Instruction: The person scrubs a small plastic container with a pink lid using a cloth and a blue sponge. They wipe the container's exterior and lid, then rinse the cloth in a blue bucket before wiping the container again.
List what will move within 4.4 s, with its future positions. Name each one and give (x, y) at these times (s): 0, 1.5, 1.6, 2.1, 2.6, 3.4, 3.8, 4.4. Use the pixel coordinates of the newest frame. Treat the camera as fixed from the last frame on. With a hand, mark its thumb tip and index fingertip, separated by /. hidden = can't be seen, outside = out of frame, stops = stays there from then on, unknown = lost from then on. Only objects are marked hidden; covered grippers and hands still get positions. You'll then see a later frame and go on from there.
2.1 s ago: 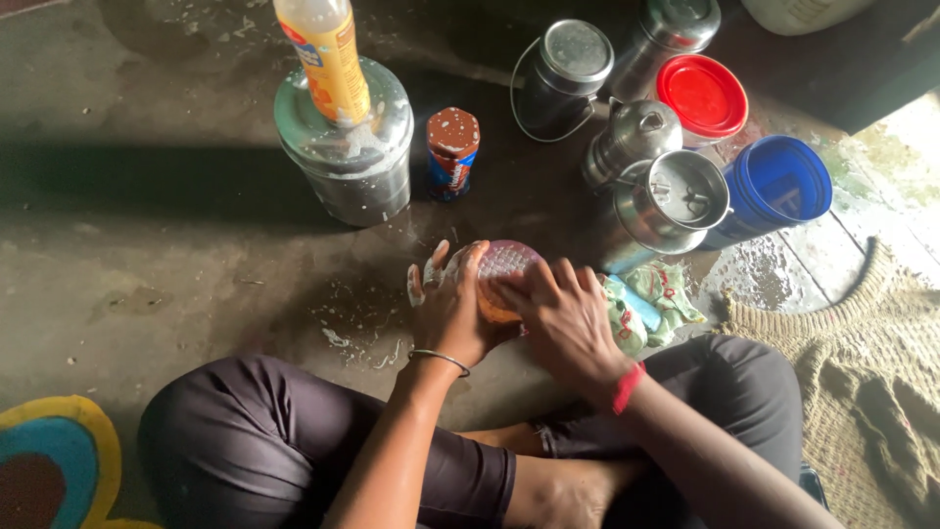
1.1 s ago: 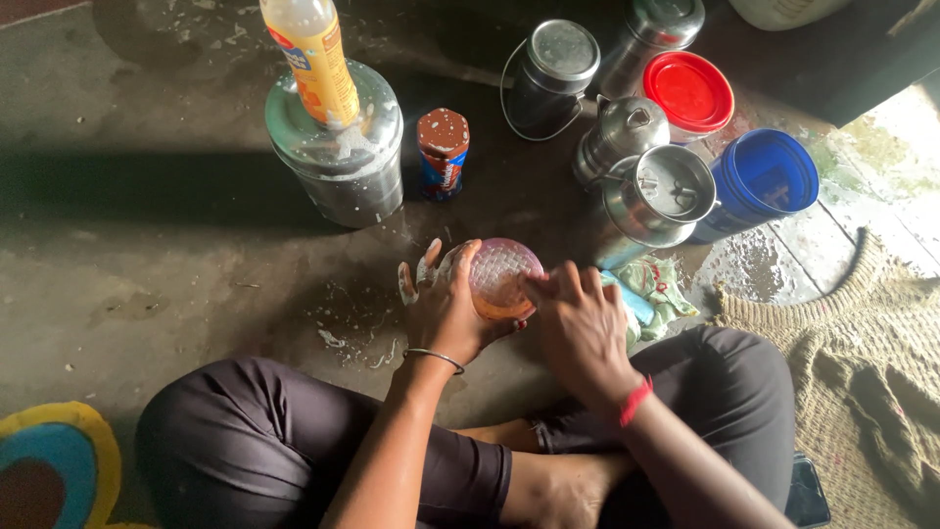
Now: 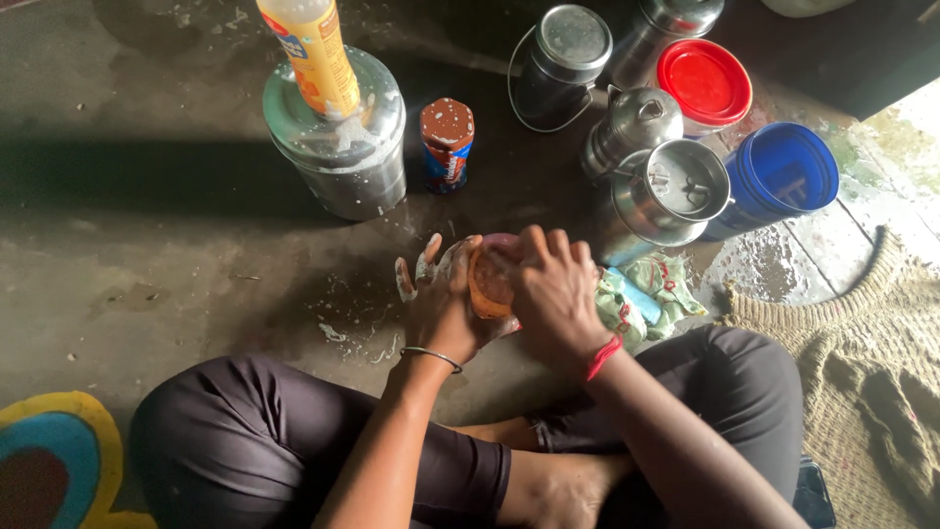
small plastic container with pink lid: (495, 273) (519, 264) (519, 264) (521, 275) (523, 285) (520, 286) stops
soapy pink cloth: hidden (490, 273) (471, 275) (485, 256) (514, 255) (507, 254) (505, 249) (492, 235)
left hand: (518, 324)/(473, 238) (509, 309)/(475, 246) (485, 279)/(452, 236) (534, 292)/(537, 252) (523, 268)/(524, 234) (515, 276)/(523, 243) (512, 275)/(506, 217) (502, 267)/(499, 206)
right hand: (517, 286)/(486, 249) (533, 308)/(498, 274) (537, 310)/(508, 280) (493, 309)/(523, 235) (488, 322)/(522, 241) (484, 327)/(518, 243) stops

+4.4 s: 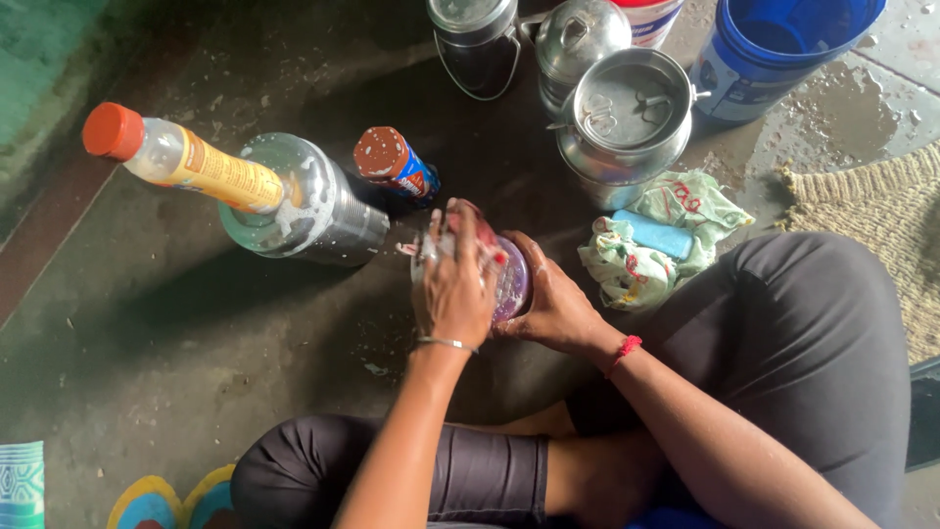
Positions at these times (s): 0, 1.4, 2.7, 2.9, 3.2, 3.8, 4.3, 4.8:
small plastic container with pink lid: (510, 281) (504, 277) (509, 269) (485, 262) (500, 273) (495, 276) (477, 262) (501, 262)
soapy pink cloth: (473, 235) (464, 266) (489, 255) (483, 276) (474, 242) (465, 239) (469, 286) (460, 236)
left hand: (497, 262)/(468, 204) (482, 289)/(493, 259) (492, 288)/(473, 246) (493, 302)/(493, 284) (480, 260)/(474, 252) (464, 248)/(461, 239) (489, 290)/(490, 258) (485, 265)/(451, 226)
right hand: (489, 332)/(506, 231) (521, 275)/(517, 262) (510, 271)/(505, 238) stops

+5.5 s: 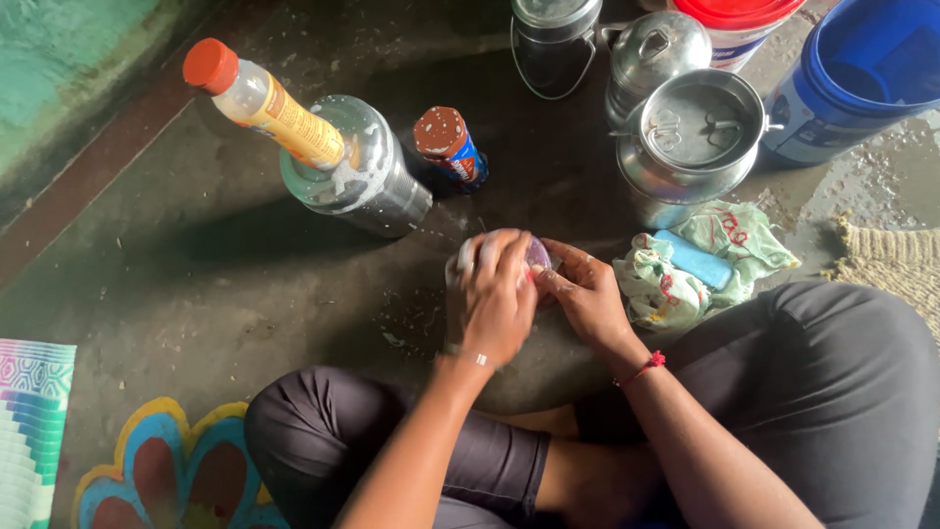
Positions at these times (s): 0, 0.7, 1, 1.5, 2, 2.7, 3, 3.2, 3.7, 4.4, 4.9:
small plastic container with pink lid: (535, 264) (529, 269) (514, 262) (519, 267) (519, 267) (522, 268) (516, 271) (529, 262) (521, 274) (508, 272) (508, 273)
soapy pink cloth: (477, 257) (491, 234) (484, 263) (477, 250) (489, 263) (476, 246) (471, 240) (486, 251) (484, 256) (475, 264) (485, 268)
left hand: (528, 281)/(526, 235) (516, 245)/(514, 233) (509, 275)/(513, 264) (502, 257)/(505, 247) (503, 263)/(505, 256) (502, 256)/(506, 253) (501, 253)/(503, 250) (507, 261)/(511, 255) (501, 276)/(510, 247) (496, 272)/(484, 255) (500, 277)/(493, 262)
right hand: (536, 269)/(534, 245) (532, 272)/(529, 249) (532, 277)/(528, 252) (532, 276)/(531, 253) (532, 275)/(531, 253) (532, 275)/(530, 253) (531, 273)/(530, 253) (532, 272)/(532, 251) (525, 277)/(532, 263) stops

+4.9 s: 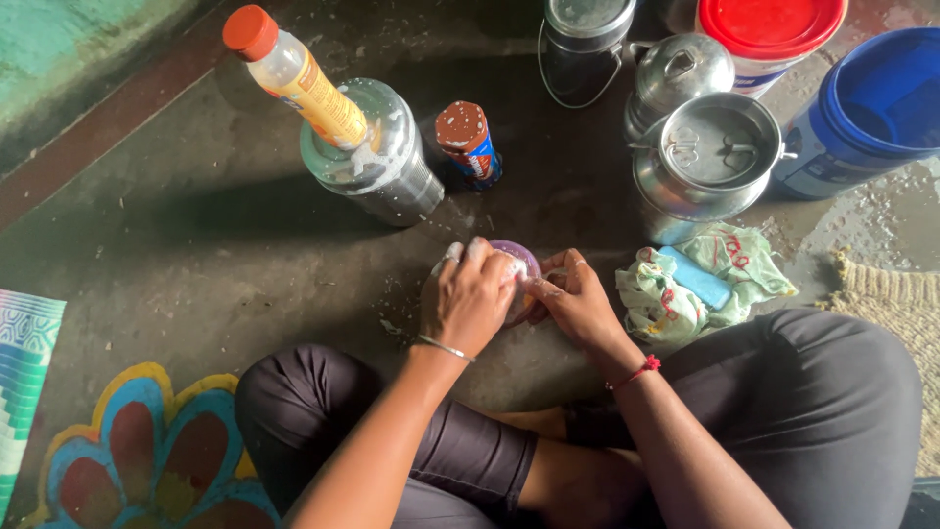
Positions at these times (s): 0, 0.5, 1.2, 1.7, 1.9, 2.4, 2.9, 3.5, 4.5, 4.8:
soapy pink cloth: (496, 263) (500, 262) (470, 253) (474, 258) (490, 256) (496, 245) (495, 262) (481, 247) (480, 276) (482, 276)
left hand: (510, 274)/(505, 258) (511, 274)/(512, 267) (483, 270)/(485, 258) (487, 271)/(488, 261) (505, 264)/(504, 251) (510, 268)/(518, 251) (509, 279)/(514, 265) (504, 266)/(504, 251) (489, 295)/(492, 282) (501, 298)/(502, 281)

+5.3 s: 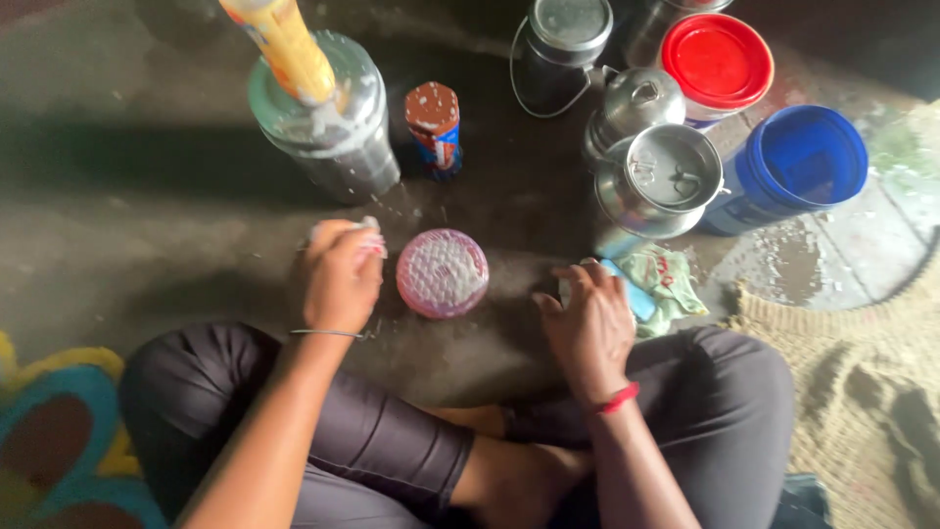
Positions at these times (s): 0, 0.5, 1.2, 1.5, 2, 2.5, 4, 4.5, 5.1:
soapy pink cloth: (367, 240) (373, 238) (413, 270) stops
light green printed cloth: (654, 289) (559, 299) (432, 248) (498, 263) (454, 291) (435, 252) (471, 292) (458, 286) (465, 290)
left hand: (377, 246)/(377, 233) (383, 242)/(382, 233) (425, 273)/(419, 262) (424, 276)/(417, 255) (413, 276)/(417, 255) (416, 275)/(417, 264) (418, 274)/(417, 255) stops
right hand: (540, 306)/(556, 277) (597, 305)/(601, 279) (459, 265)/(464, 238) (522, 251)/(529, 199) (464, 331)/(468, 295) (468, 267)/(460, 231) (481, 328)/(450, 293) (463, 273)/(458, 241) (453, 316)/(423, 285)

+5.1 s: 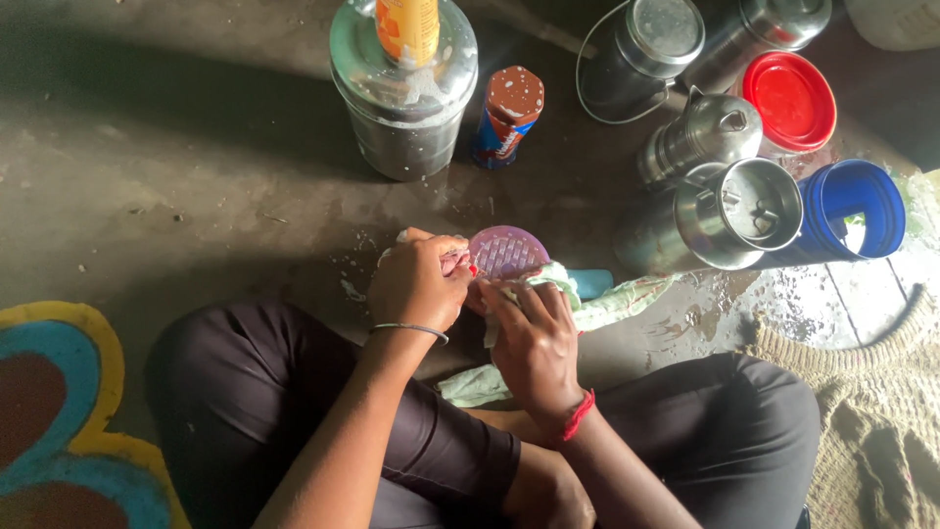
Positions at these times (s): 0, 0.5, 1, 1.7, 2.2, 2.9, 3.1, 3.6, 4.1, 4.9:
small plastic container with pink lid: (507, 259) (507, 259) (507, 259) (528, 276) (528, 274) (531, 279) stops
soapy pink cloth: (454, 262) (454, 258) (454, 242) (476, 265) (491, 251) (509, 252) stops
light green printed cloth: (555, 298) (572, 321) (594, 324) (633, 322) stops
left hand: (464, 266)/(462, 247) (471, 270)/(463, 246) (472, 243)/(470, 218) (496, 274)/(480, 243) (503, 269)/(502, 225) (510, 287)/(519, 229) stops
right hand: (510, 320)/(484, 284) (605, 318)/(605, 298) (602, 308)/(617, 284) (530, 312)/(544, 278) (560, 292)/(567, 263) (553, 280)/(557, 257) (554, 277)/(556, 257) stops

